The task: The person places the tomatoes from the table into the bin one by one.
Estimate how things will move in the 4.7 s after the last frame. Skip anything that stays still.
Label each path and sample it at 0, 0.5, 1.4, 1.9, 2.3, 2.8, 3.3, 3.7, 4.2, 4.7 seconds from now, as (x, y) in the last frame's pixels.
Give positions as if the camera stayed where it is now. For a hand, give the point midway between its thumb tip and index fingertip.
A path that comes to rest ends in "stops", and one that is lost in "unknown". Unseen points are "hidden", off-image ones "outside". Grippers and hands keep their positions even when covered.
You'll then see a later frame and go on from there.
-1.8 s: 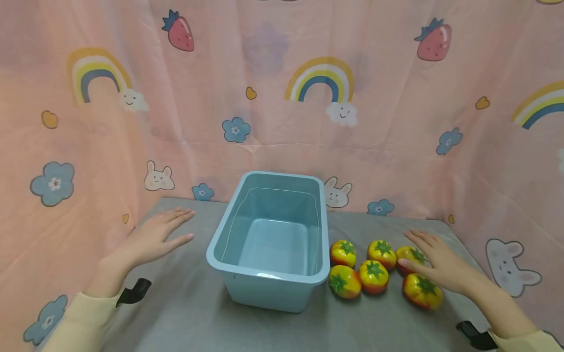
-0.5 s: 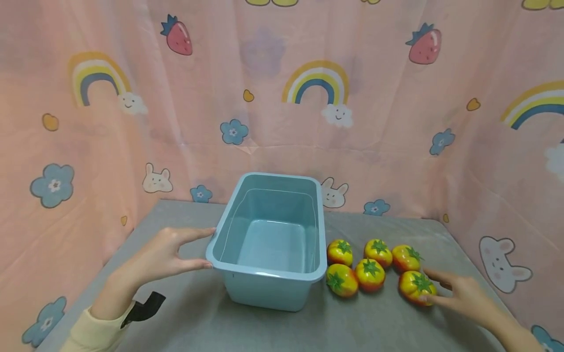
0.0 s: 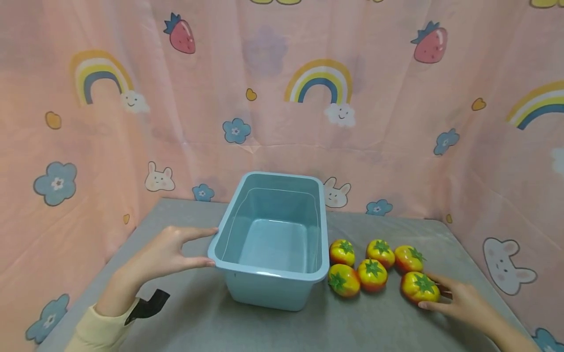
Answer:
yellow-red tomato: (420, 288) (419, 288) (422, 281) (421, 274) (413, 265) (394, 252) (381, 242) (376, 236) (367, 228) (352, 222)
right hand: (427, 288) (424, 287) (426, 281) (425, 274) (417, 263) (399, 250) (387, 243) (382, 236) (374, 228) (359, 221)

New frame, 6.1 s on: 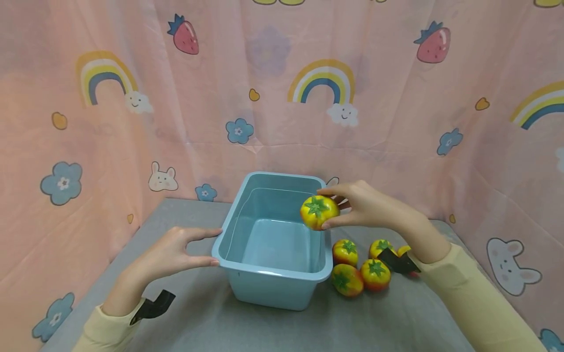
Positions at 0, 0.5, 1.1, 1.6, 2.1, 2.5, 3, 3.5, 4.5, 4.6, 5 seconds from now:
yellow-red tomato: (319, 212) (257, 240) stops
right hand: (328, 212) (323, 209) (342, 220) (355, 226) (369, 233) (383, 235) (398, 238) (408, 239) (416, 249) stops

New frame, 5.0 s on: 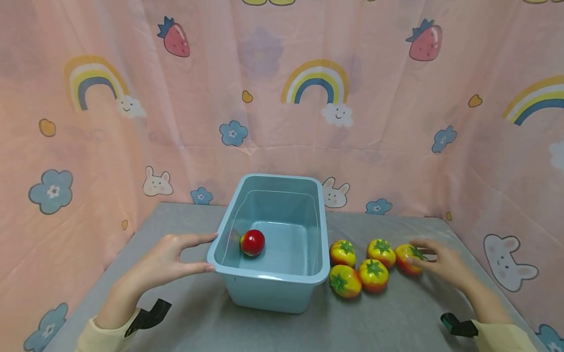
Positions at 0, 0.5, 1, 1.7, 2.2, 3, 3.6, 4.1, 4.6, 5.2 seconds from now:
yellow-red tomato: (409, 259) (409, 260) (408, 260) (411, 261) (415, 260) (416, 253) (414, 248) (411, 246) (404, 241) (396, 239)
right hand: (413, 251) (411, 251) (411, 251) (414, 252) (418, 250) (419, 243) (418, 240) (416, 238) (409, 233) (401, 233)

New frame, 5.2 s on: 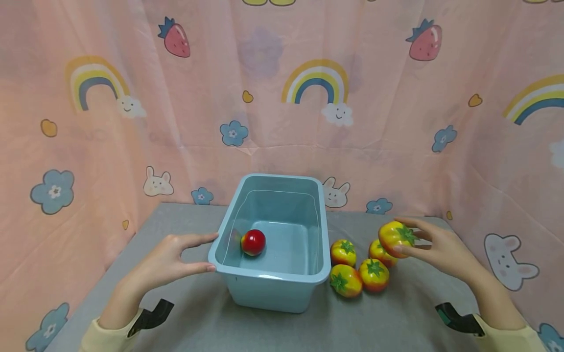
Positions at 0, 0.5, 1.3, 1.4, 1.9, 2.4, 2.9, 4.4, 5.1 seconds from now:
yellow-red tomato: (397, 239) (391, 237) (382, 232) (381, 231) (369, 225) (357, 221) (349, 215) (309, 199) (292, 200)
right hand: (402, 232) (394, 232) (385, 227) (385, 226) (373, 220) (361, 216) (353, 210) (313, 195) (296, 194)

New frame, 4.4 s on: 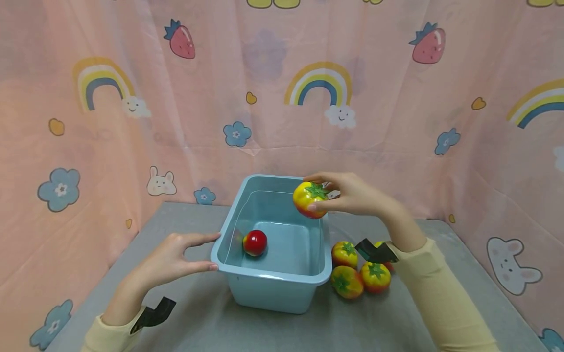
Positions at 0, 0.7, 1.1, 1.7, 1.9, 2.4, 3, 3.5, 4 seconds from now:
yellow-red tomato: (311, 199) (295, 200) (266, 262) stops
right hand: (315, 195) (299, 195) (304, 194) (333, 203) (340, 206) (357, 217) (372, 235) (380, 245) (388, 255)

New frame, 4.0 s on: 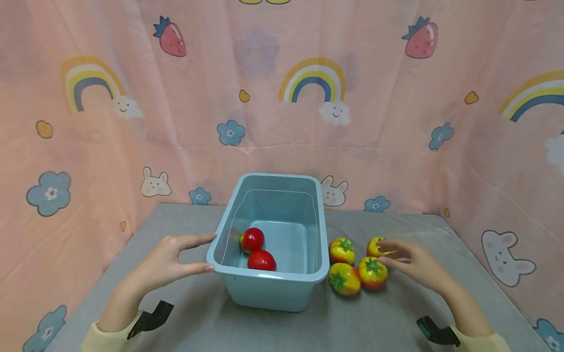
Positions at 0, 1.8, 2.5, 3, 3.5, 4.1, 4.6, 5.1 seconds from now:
yellow-red tomato: (372, 273) (371, 273) (370, 274) (371, 274) (377, 271) (378, 264) (376, 255) (371, 246)
right hand: (384, 251) (380, 269) (377, 270) (378, 272) (384, 269) (388, 262) (383, 251) (380, 243)

